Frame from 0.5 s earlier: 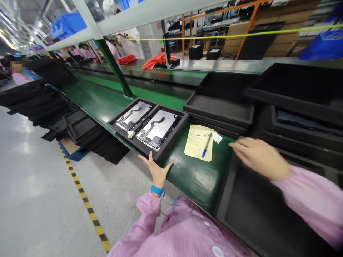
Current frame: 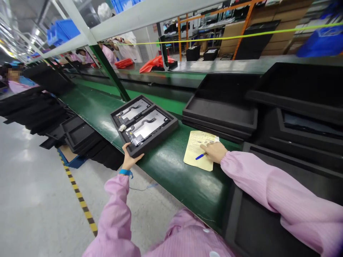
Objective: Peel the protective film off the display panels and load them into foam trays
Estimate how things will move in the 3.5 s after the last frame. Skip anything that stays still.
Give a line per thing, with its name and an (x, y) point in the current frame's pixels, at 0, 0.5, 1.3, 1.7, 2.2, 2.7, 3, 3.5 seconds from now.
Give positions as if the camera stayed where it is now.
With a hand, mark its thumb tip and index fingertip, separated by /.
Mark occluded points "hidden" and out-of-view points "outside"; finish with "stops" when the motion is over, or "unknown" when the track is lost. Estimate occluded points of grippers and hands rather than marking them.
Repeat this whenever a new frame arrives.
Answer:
display panel with protective film: (134, 111) (149, 94) (151, 91) (147, 90) stops
display panel with protective film: (147, 126) (167, 99) (168, 93) (162, 93) stops
black foam tray: (144, 123) (159, 99) (158, 96) stops
blue pen: (205, 153) (207, 139) (205, 147) (205, 144) (201, 145) (202, 146) (203, 150) (203, 150)
left hand: (144, 154)/(131, 144) (169, 119)/(162, 110) (174, 109)/(163, 98) (173, 106)/(161, 100) (186, 153)/(183, 140) (185, 152)/(185, 143) (187, 143)/(191, 139) (210, 157)/(212, 146)
right hand: (200, 149)/(204, 147) (191, 139)/(192, 143) (186, 149)/(195, 153) (187, 146)/(192, 151) (185, 147)/(190, 151) (186, 144)/(189, 146) (201, 143)/(203, 138) outside

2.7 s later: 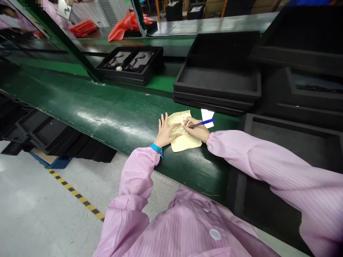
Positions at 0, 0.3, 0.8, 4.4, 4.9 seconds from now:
left hand: (181, 134)/(180, 124) (182, 123)/(186, 118) (215, 136)/(215, 123) unknown
right hand: (182, 125)/(185, 127) (199, 122)/(200, 115) outside unknown

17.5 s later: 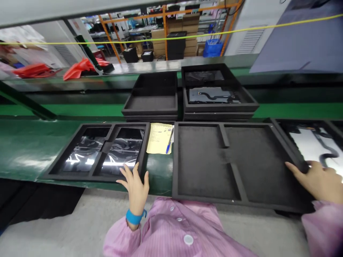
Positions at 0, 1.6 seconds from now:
black foam tray: (233, 163) (202, 84)
black foam tray with two panels: (319, 150) (231, 163)
left hand: (146, 170)/(139, 164) (158, 100)/(149, 92)
right hand: (287, 160)/(300, 164) (188, 136)/(190, 132)

